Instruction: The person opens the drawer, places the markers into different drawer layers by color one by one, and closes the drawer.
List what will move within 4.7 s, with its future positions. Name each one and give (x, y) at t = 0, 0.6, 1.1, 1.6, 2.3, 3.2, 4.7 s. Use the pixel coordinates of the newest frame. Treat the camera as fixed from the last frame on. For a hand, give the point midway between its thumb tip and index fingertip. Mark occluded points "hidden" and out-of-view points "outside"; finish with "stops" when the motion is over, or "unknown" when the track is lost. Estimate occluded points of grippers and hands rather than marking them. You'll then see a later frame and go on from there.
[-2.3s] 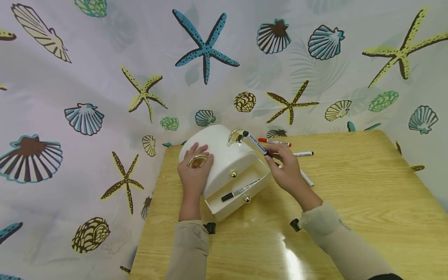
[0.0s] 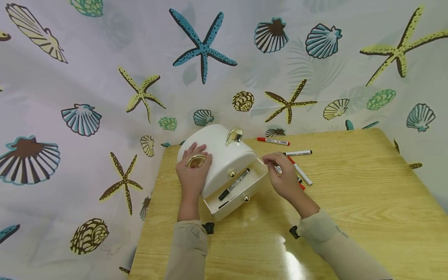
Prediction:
black-capped white marker: (280, 170) (280, 170) (280, 170) (280, 170) (280, 170) (282, 168) (280, 150)
right hand: (264, 159) (273, 155) (278, 160) (280, 163) (282, 166) (283, 167) (280, 150)

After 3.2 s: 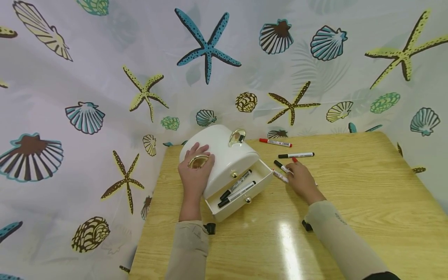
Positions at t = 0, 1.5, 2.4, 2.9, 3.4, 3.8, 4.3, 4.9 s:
black-capped white marker: (286, 170) (283, 151) (274, 150) (261, 156) (247, 166) (244, 173) (245, 190) (245, 190)
right hand: (285, 169) (283, 152) (274, 150) (263, 157) (248, 166) (245, 173) (250, 171) (260, 165)

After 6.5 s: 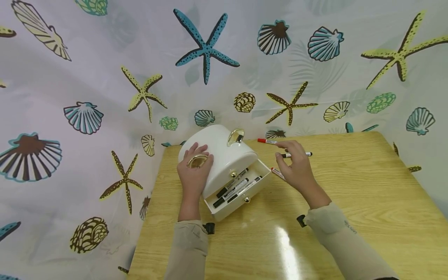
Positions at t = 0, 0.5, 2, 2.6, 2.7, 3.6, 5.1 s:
right hand: (275, 149) (277, 150) (284, 154) stops

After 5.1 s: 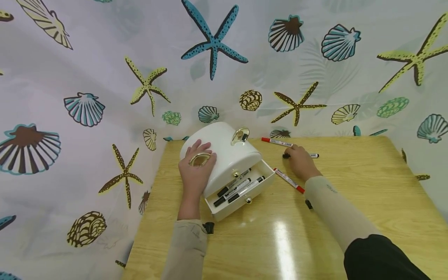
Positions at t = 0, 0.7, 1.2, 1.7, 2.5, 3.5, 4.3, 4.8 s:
black-capped white marker: (301, 156) (302, 150) (301, 151) (298, 151) (296, 152) (281, 157) (265, 167) (259, 171)
right hand: (286, 154) (286, 148) (284, 150) (281, 151) (279, 152) (266, 159) (251, 171) (245, 177)

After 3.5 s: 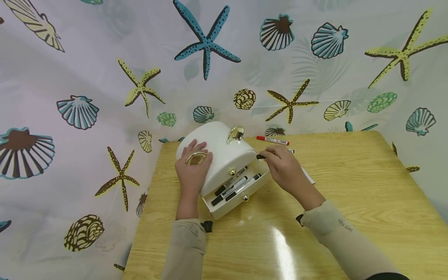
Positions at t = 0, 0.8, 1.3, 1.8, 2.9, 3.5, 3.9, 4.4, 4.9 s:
black-capped white marker: (275, 154) (260, 164) (255, 168) (250, 172) (236, 188) stops
right hand: (261, 157) (247, 168) (241, 175) (237, 179) (241, 187) (246, 192) (246, 195) (248, 196) (246, 200)

